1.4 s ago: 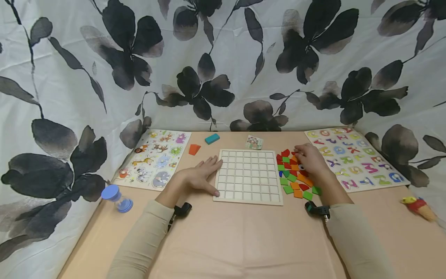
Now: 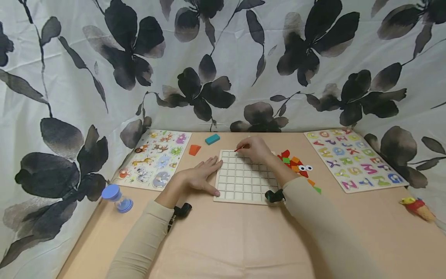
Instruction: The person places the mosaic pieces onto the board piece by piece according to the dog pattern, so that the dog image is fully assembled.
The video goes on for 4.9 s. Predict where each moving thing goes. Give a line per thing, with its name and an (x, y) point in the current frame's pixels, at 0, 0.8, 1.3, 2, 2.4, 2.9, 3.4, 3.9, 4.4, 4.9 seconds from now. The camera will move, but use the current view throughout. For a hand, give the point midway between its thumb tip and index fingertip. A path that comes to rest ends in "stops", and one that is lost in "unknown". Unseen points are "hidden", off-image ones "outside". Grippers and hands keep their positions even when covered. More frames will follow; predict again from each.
orange square mosaic tile: (295, 160) (295, 160) (296, 159) (296, 159) (286, 147) (246, 146) (240, 154) stops
right hand: (237, 150) (231, 156) (261, 145) (294, 158) (286, 146) (245, 145) (238, 152) (241, 150) (283, 143) (288, 151)

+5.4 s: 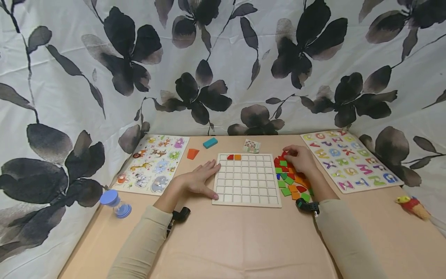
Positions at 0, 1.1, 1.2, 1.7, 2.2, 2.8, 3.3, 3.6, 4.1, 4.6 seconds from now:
red rounded mosaic tile: (285, 153) (245, 155) stops
red rounded mosaic tile: (290, 165) (290, 165) (290, 165) (290, 165) (290, 165) (290, 165) (290, 165) (287, 154) (232, 155) (224, 160)
right hand: (284, 152) (243, 153) (242, 154) (242, 156) (263, 148) (291, 159) (289, 164) (285, 152) (232, 153) (221, 158)

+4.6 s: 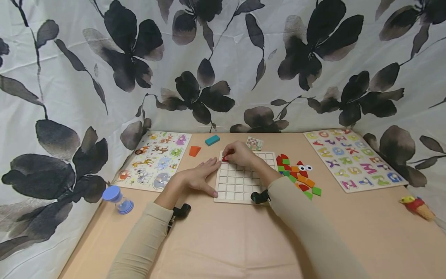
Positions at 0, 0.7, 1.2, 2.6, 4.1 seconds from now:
white eye mosaic tile: (302, 167) (302, 167) (302, 167) (294, 161) (233, 160)
right hand: (223, 157) (234, 152) (280, 150) (292, 160) (230, 159)

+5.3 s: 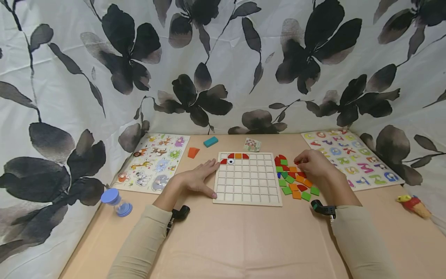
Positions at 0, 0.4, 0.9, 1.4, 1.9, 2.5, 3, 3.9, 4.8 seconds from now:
red triangular mosaic tile: (297, 163) (298, 162) (276, 152) (241, 157) (238, 163) stops
white eye mosaic tile: (307, 169) (307, 169) (307, 169) (307, 169) (307, 169) (307, 169) (307, 170) (307, 170) (249, 158)
right hand: (296, 164) (298, 165) (274, 153) (240, 156) (235, 162) (240, 160) (279, 155) (306, 171) (248, 157)

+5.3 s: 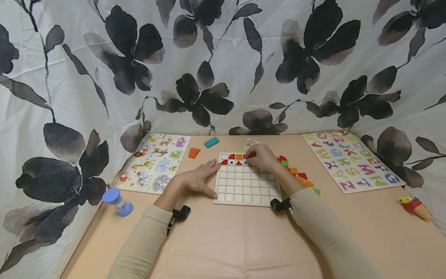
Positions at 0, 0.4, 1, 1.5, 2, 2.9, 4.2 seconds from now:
red curved mosaic tile: (283, 158) (283, 158) (283, 158) (283, 158) (284, 153) (254, 161) (254, 164)
right hand: (244, 160) (245, 161) (267, 148) (281, 157) (283, 151) (253, 159) (306, 178)

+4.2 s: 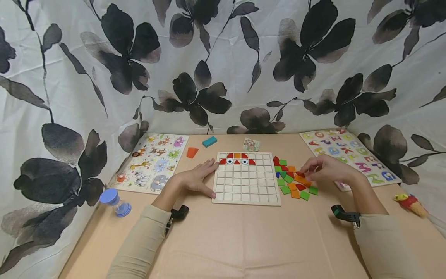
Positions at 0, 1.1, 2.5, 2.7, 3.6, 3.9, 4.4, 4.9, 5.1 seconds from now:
red rounded mosaic tile: (276, 160) (276, 160) (276, 160) (276, 160) (276, 160) (276, 161) (275, 155) (240, 159) (231, 165)
green square mosaic tile: (313, 190) (313, 188) (222, 167) stops
right hand: (304, 176) (314, 187) (220, 167) (221, 168) (267, 151) (275, 157) (272, 153) (239, 159) (230, 164)

